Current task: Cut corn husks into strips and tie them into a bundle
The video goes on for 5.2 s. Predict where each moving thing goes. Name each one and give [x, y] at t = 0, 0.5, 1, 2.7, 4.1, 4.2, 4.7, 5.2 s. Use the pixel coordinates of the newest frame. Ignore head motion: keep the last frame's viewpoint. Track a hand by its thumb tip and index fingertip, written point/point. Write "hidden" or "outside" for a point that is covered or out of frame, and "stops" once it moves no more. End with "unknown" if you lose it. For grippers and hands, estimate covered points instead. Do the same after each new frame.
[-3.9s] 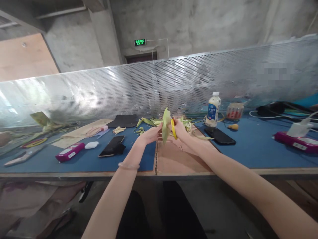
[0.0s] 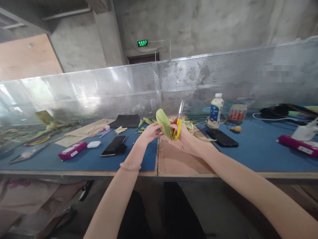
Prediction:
broad green corn husk: [164, 123] [163, 122] [161, 123] [153, 119] [151, 117] stops
yellow and red handled scissors: [179, 123] [177, 124] [176, 123] hidden [168, 130] stops
left hand: [162, 123]/[164, 124] [161, 122]/[162, 122] [164, 125]/[166, 125] [157, 118]/[159, 118] [155, 116]/[157, 116] stops

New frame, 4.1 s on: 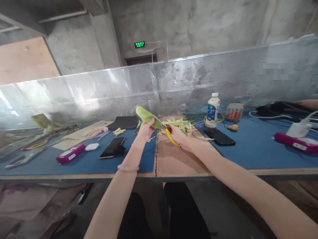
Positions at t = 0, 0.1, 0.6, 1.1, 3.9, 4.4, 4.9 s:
right hand: [165, 133]/[164, 129] [164, 131]/[164, 129] [163, 132]/[163, 129] [163, 132]/[163, 129] [182, 137]/[179, 133] unknown

